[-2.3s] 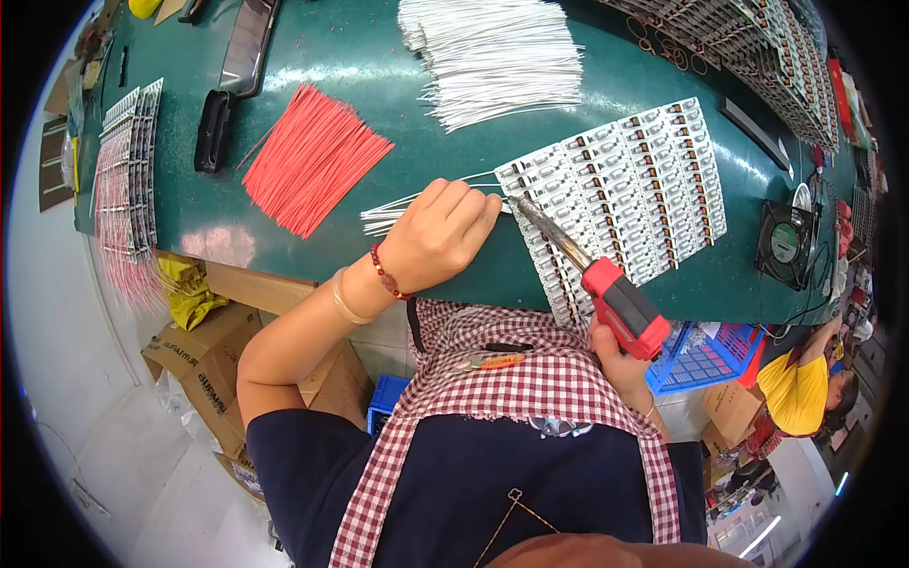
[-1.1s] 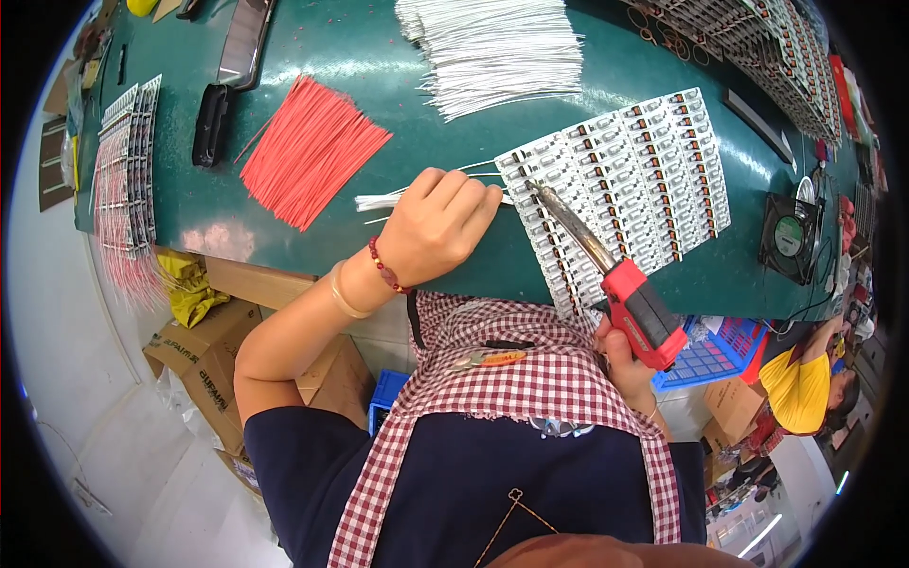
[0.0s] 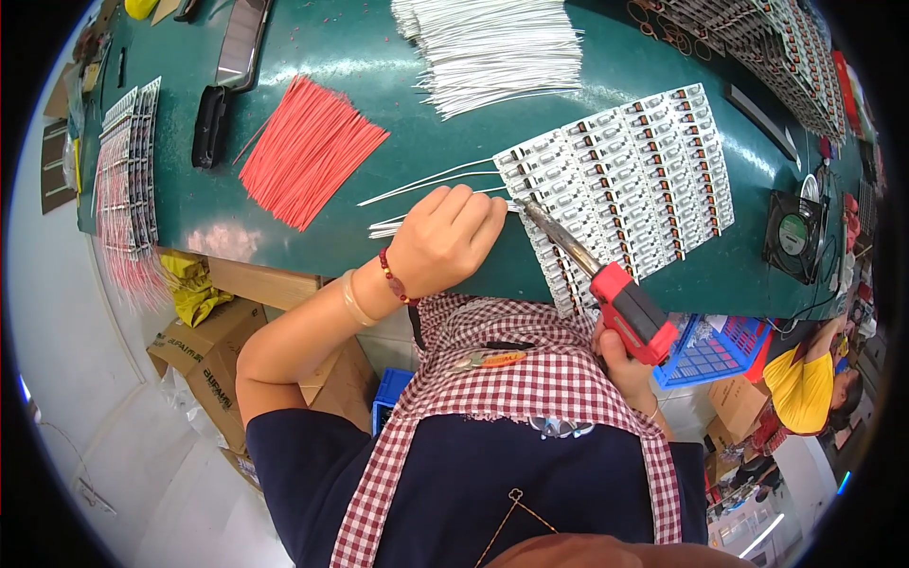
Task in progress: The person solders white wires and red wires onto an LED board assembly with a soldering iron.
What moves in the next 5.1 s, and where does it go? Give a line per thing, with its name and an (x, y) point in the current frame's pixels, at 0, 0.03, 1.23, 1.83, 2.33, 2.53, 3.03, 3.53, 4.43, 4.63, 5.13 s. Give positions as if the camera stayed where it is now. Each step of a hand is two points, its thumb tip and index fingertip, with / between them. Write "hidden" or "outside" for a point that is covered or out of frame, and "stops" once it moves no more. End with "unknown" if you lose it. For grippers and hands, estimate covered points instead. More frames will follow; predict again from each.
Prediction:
red soldering gun: (615, 291) (615, 291) (617, 289) (625, 293) (642, 290) (715, 295) (841, 320) (775, 308) (618, 300) (629, 305) (623, 306)
small bunch of white wires: (396, 224) (396, 224) (394, 230) (394, 231) (394, 232) (397, 230) (374, 227) (389, 237) (401, 240) stops
left hand: (480, 222)/(492, 203) (480, 222)/(492, 203) (482, 223)/(493, 203) (481, 225)/(490, 204) (476, 221)/(493, 198) (480, 219)/(501, 198) (463, 203)/(476, 193) (477, 226)/(502, 214) (487, 230)/(506, 216) stops
right hand: (591, 334)/(593, 324) (591, 334)/(593, 325) (592, 335)/(595, 322) (600, 339)/(598, 325) (607, 334)/(610, 321) (695, 342)/(684, 304) (830, 315)/(823, 300) (748, 345)/(747, 305) (597, 342)/(600, 331) (596, 347)/(599, 332) (594, 349)/(599, 329)

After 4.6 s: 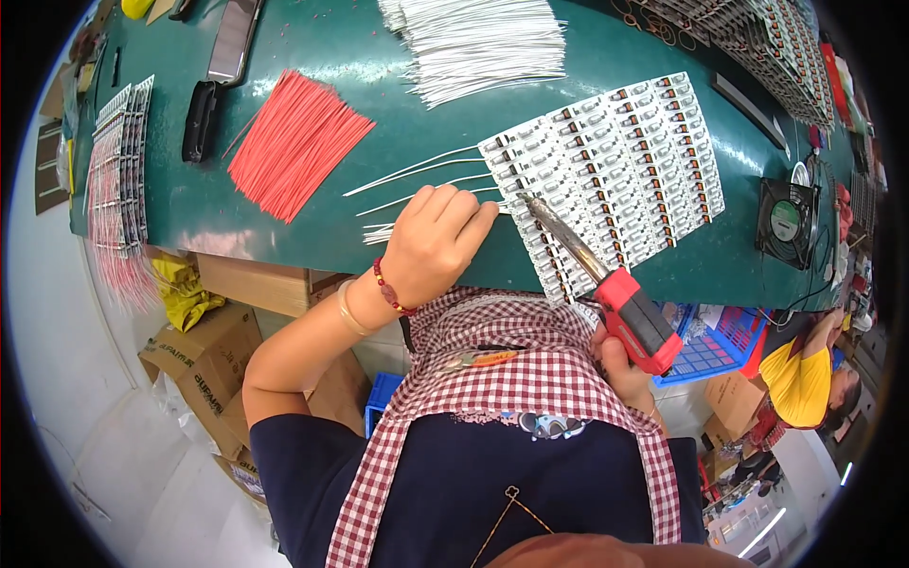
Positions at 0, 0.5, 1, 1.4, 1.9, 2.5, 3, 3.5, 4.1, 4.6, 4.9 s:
red soldering gun: (621, 298) (615, 299) (618, 300) (616, 298) (632, 301) (611, 308) (617, 310) (633, 310) (641, 311) (622, 315) (614, 318)
left hand: (473, 220)/(491, 206) (476, 220)/(492, 207) (478, 221)/(493, 208) (478, 220)/(494, 206) (479, 221)/(494, 208) (481, 236)/(499, 217) (480, 233)/(498, 216) (481, 232)/(497, 217) (477, 240)/(495, 225) (481, 247)/(497, 231) (482, 250)/(495, 229)
right hand: (588, 341)/(591, 326) (586, 343)/(591, 323) (587, 343)/(594, 320) (588, 344)/(595, 324) (599, 343)/(600, 332) (589, 347)/(593, 331) (590, 349)/(594, 336) (597, 353)/(597, 341) (611, 353)/(605, 342) (599, 357)/(598, 347) (591, 359)/(593, 347)

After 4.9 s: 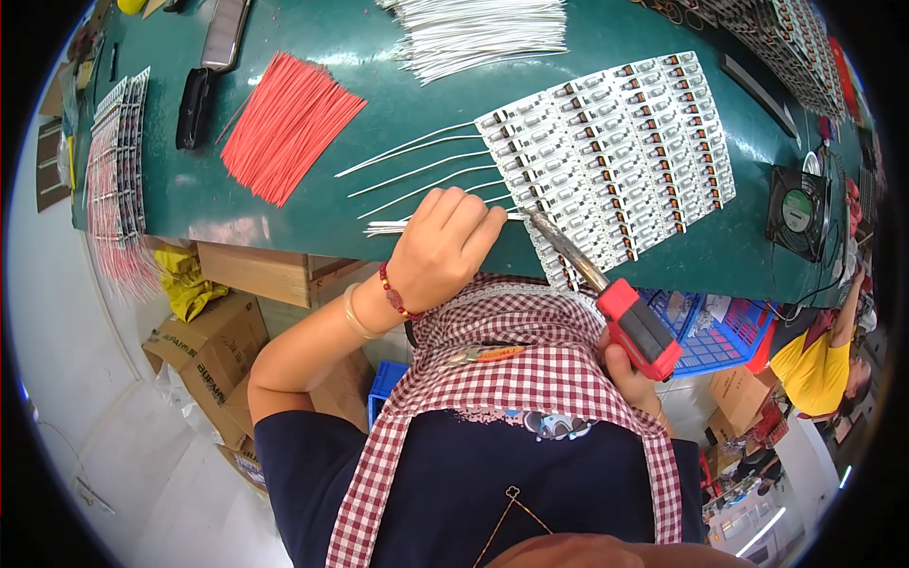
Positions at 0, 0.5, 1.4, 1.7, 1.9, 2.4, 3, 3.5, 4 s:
red soldering gun: (621, 307) (624, 307) (629, 306) (622, 304) (627, 309) (640, 315) (623, 320) (623, 321) (642, 322)
right hand: (597, 350)/(599, 338) (598, 350)/(600, 337) (600, 348)/(601, 338) (595, 346)/(597, 335) (597, 349)/(599, 339) (607, 360)/(607, 346) (601, 356)/(602, 347) (603, 354)/(604, 345) (609, 361)/(608, 355)

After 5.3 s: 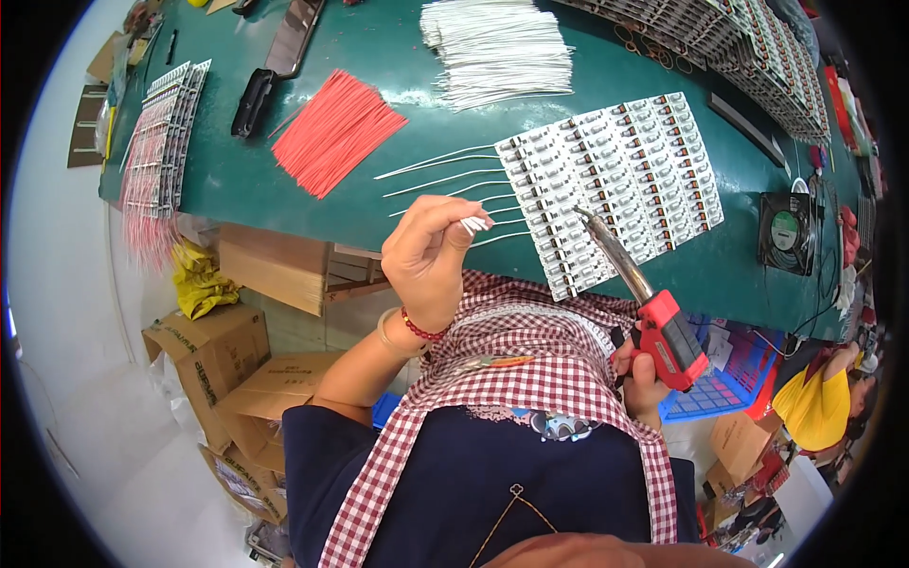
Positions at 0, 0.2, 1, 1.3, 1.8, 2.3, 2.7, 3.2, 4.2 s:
red soldering gun: (660, 319) (661, 318) (626, 330) (625, 336) (633, 342) (635, 344) (637, 344) (630, 354) (637, 364)
small bunch of white wires: (473, 224) (486, 230) (428, 271) (426, 273) (425, 275) (424, 273) (423, 272) (426, 279) (427, 264)
left hand: (472, 218)/(473, 207) (480, 219)/(482, 208) (496, 264)/(522, 244) stops
right hand: (636, 357)/(634, 321) (637, 357)/(637, 319) (601, 370)/(598, 361) (599, 375)/(600, 367) (604, 381)/(603, 372) (602, 383)/(604, 372) (607, 383)/(606, 376) (602, 392)/(600, 386) (609, 395)/(606, 391)

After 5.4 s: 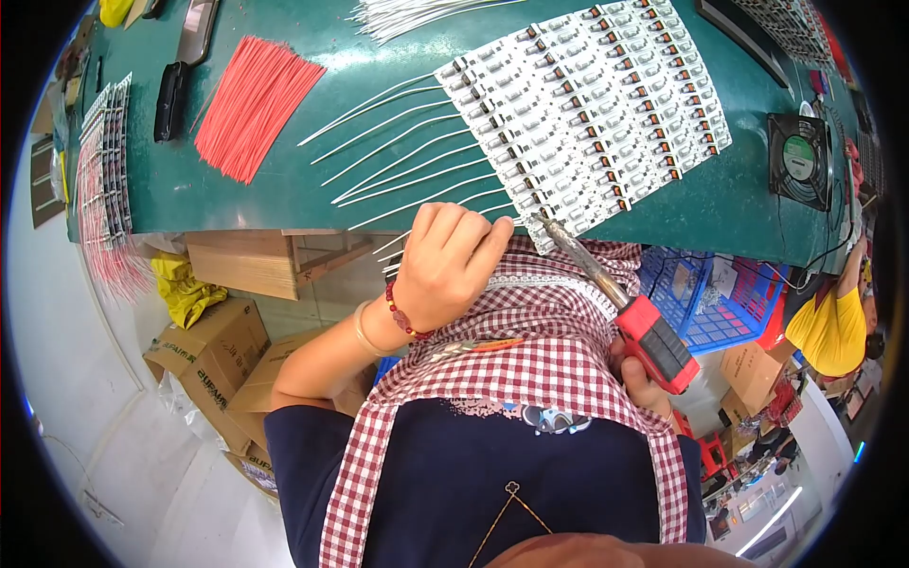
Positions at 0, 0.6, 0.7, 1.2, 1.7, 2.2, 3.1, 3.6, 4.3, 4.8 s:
red soldering gun: (641, 324) (646, 326) (645, 325) (639, 323) (793, 321) (842, 246) (751, 169) (676, 277) (625, 298) (628, 303)
small bunch of white wires: (393, 263) (394, 265) (395, 265) (394, 266) (394, 251) (390, 244) (442, 224) (381, 240) (391, 246) (391, 246)
white LED board panel: (588, 112) (588, 112) (588, 112) (588, 112) (588, 112) (588, 112) (583, 85) stops
left hand: (480, 245)/(507, 221) (485, 243)/(509, 223) (485, 243)/(509, 222) (485, 241)/(510, 220) (491, 235)/(506, 212) (490, 244)/(503, 235) (527, 245)/(546, 231) (478, 215)/(491, 201) (486, 216)/(501, 205) (488, 214)/(502, 206)
right hand: (621, 360)/(615, 349) (617, 361)/(617, 350) (619, 360)/(616, 350) (613, 365)/(620, 339) (772, 353)/(768, 301) (832, 245)/(826, 238) (740, 197)/(728, 167) (654, 325)/(640, 280) (601, 335)/(604, 320) (601, 340)/(606, 320)

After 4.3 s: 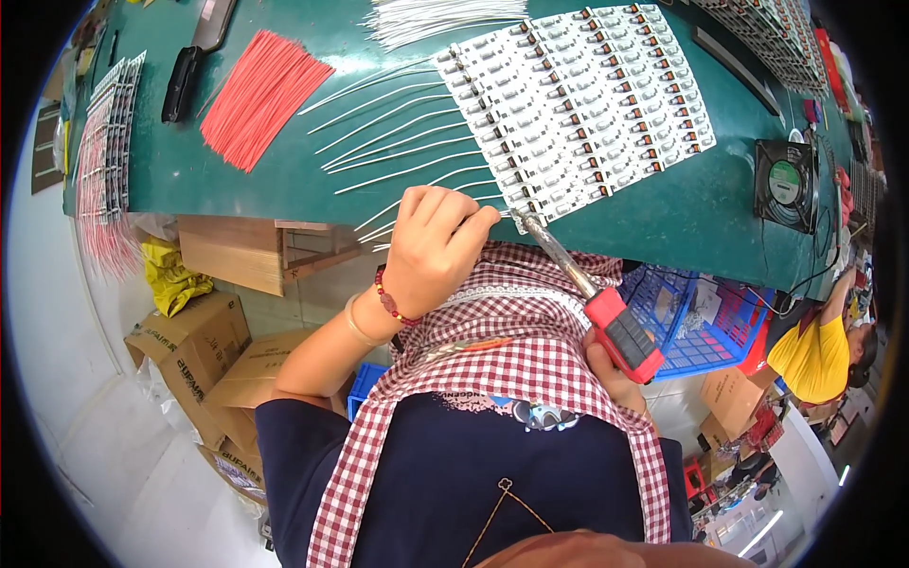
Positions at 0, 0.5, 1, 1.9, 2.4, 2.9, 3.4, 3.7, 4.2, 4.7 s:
red soldering gun: (608, 314) (610, 318) (617, 322) (625, 324) (615, 323) (622, 327) (633, 333) (650, 320) (712, 261) (730, 215)
small bunch of white wires: (382, 246) (382, 246) (383, 245) (383, 242) (394, 271) (393, 272) (392, 274) (388, 267) hidden hidden
right hand: (582, 349)/(586, 334) (582, 353)/(588, 334) (585, 353)/(591, 331) (589, 356)/(595, 337) (586, 356)/(591, 340) (590, 359)/(594, 340) (595, 364)/(598, 352) (615, 351)/(614, 328) (684, 301)/(673, 258) (712, 254)/(689, 216)

